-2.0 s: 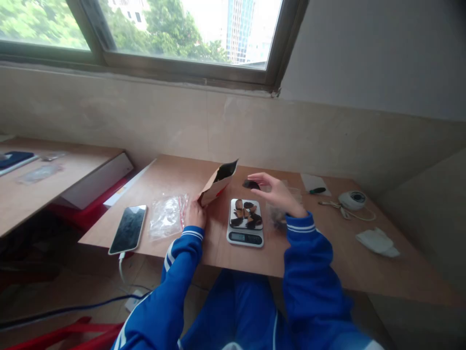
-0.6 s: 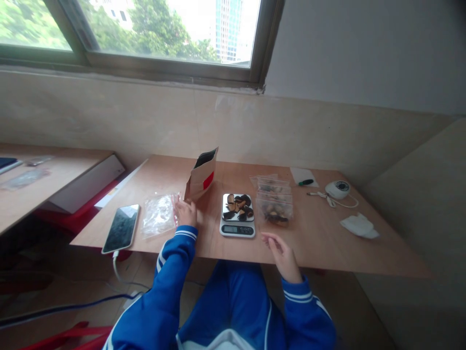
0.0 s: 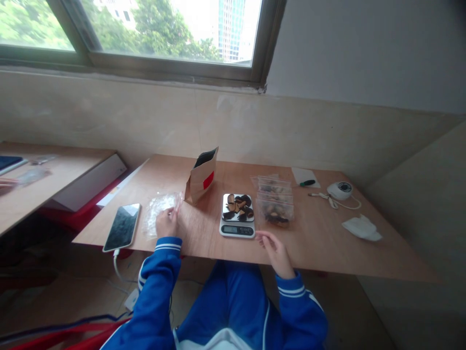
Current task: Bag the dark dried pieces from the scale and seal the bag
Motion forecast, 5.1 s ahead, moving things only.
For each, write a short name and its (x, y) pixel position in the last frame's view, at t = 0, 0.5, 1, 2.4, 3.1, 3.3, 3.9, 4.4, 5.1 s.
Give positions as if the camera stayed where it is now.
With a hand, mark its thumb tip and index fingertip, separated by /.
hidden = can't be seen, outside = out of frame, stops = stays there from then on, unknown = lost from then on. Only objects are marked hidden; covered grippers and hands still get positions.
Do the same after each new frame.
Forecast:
clear zip bag: (167, 207) (221, 197) (223, 196) (213, 204) (215, 208) (212, 206) (206, 209) (211, 212) (210, 212)
small bunch of brown dried pieces: (245, 214) hidden hidden (246, 208) (217, 200) (210, 217) (203, 220) (210, 223) (208, 224)
bunch of dark dried pieces: (230, 212) (230, 212) (230, 212) (230, 212) (230, 212) (230, 212) (235, 210) (241, 200) (213, 217)
left hand: (175, 211)/(174, 209) (221, 218)/(221, 202) (224, 205)/(223, 192) (208, 206)/(206, 197) (210, 206)/(209, 198) (202, 206)/(202, 199) (194, 208)/(195, 202) (205, 208)/(205, 202) (199, 209)/(200, 202)
right hand: (263, 236)/(256, 234) (225, 203)/(221, 198) (221, 198)/(223, 200) (244, 212)/(240, 207) (218, 194)/(214, 190) (235, 191)/(229, 187) (231, 213)/(230, 203) (235, 200)/(237, 190) (232, 207)/(228, 200)

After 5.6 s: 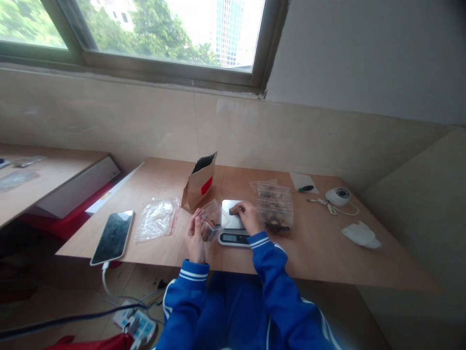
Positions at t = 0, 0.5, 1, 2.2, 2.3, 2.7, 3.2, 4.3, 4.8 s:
clear zip bag: (209, 221) (211, 221) (213, 221) (232, 232) (235, 230) (236, 228) (233, 229) (240, 234) (239, 230)
brown and black dried pieces: (234, 210) (215, 213) (216, 220) hidden hidden hidden hidden hidden hidden
left hand: (198, 218)/(198, 210) (203, 215)/(202, 207) (201, 215)/(203, 208) (206, 220)/(226, 217) (213, 223)/(226, 218) (229, 226)/(232, 217) (206, 215)/(210, 212) (214, 222)/(213, 223) (214, 219)/(215, 219)
right hand: (239, 209)/(235, 208) (224, 209)/(217, 203) (247, 210)/(242, 205) (253, 210)/(250, 212) (257, 211)/(254, 212) (246, 219)/(241, 215) (262, 217)/(258, 217) (271, 222)/(267, 224) (272, 220)/(266, 221)

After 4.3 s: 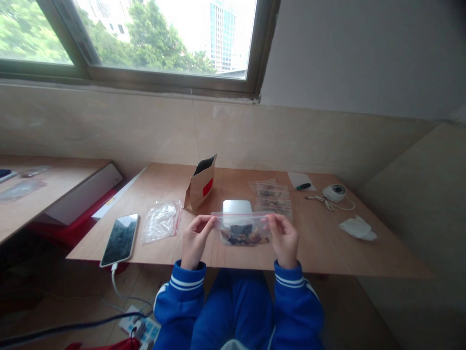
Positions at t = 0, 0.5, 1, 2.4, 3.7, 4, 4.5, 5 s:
left hand: (216, 219)/(216, 220) (216, 216)/(217, 216) (217, 216)/(216, 217) (220, 220)/(221, 221) (225, 224)/(225, 220) (228, 225)/(229, 224) stops
right hand: (270, 216)/(266, 219) (271, 214)/(265, 216) (272, 214)/(264, 214) (259, 218)/(254, 219) (249, 223)/(246, 222) (253, 222)/(250, 224) (244, 231)/(238, 227) (243, 225)/(240, 226)

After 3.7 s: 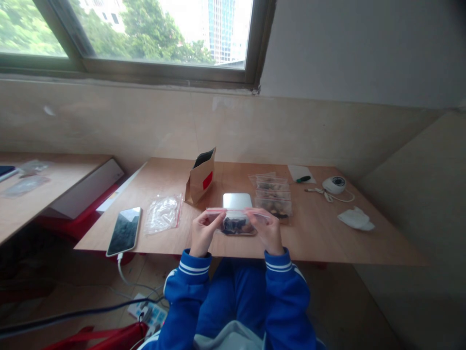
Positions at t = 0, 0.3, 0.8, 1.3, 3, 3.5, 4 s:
clear zip bag: (236, 222) (239, 222) (235, 225) (235, 223) (261, 217) (278, 219) (273, 201)
left hand: (225, 215)/(225, 211) (227, 216)/(228, 214) (231, 219)/(232, 218) (230, 216)/(229, 217) (212, 204)/(225, 202) unknown
right hand: (248, 213)/(245, 213) (252, 212)/(249, 214) (243, 220)/(237, 217) (242, 215)/(239, 216) (278, 207)/(270, 209) (282, 216)/(304, 211) (265, 204)/(276, 196)

